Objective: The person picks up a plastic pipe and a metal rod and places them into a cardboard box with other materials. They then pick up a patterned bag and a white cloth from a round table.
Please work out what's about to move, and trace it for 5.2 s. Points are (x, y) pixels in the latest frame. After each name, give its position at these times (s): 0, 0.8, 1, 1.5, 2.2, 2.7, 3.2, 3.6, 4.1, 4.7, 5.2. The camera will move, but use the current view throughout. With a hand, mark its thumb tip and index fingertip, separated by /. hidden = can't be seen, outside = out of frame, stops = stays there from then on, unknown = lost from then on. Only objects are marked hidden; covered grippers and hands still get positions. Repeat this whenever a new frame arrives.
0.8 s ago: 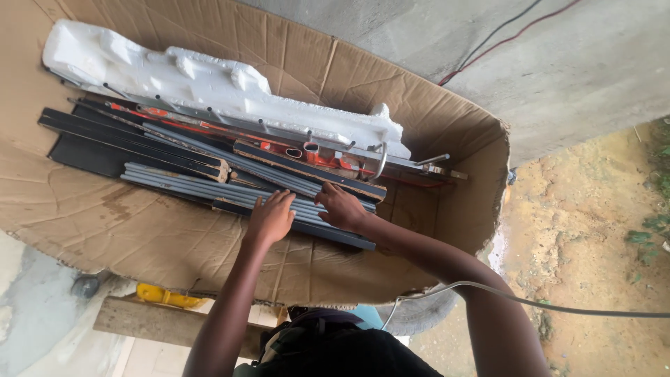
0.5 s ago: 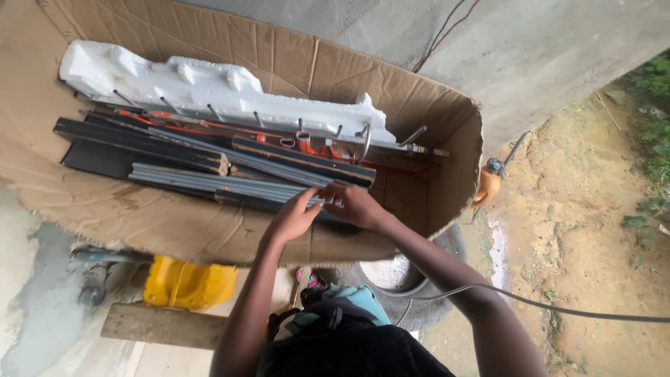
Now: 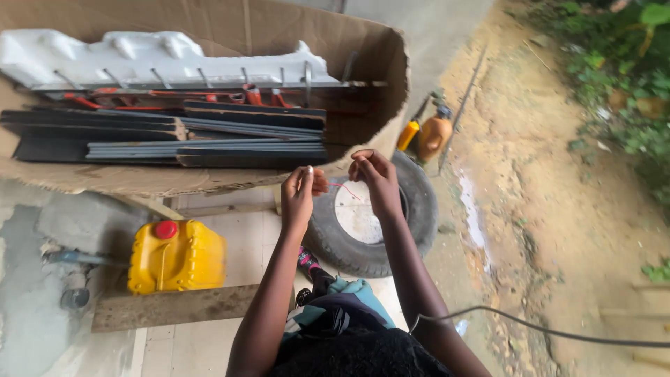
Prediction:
left hand: (309, 168)/(322, 176) (559, 225)/(556, 243) (634, 247)/(623, 269) outside outside outside outside outside outside outside outside
right hand: (360, 158)/(352, 160) (603, 242)/(592, 237) outside outside outside outside outside outside outside outside outside

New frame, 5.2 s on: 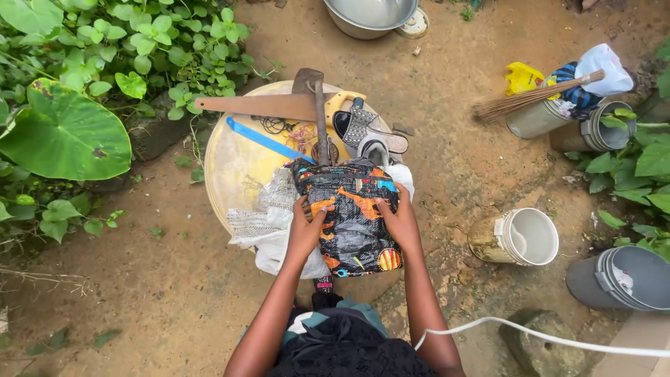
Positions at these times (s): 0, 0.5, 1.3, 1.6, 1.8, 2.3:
black and orange patterned bag: (352, 216) (359, 213) (229, 137) (229, 119) (240, 119) (255, 111)
left hand: (324, 211)/(306, 197) (328, 204)/(306, 195) (190, 141)/(184, 115) (190, 107)/(189, 83) (204, 101)/(206, 82) (222, 104)/(220, 70)
right hand: (380, 199)/(398, 183) (386, 183)/(395, 166) (244, 160)/(255, 141) (241, 145)/(255, 127) (241, 142)/(258, 128) (226, 136)/(251, 125)

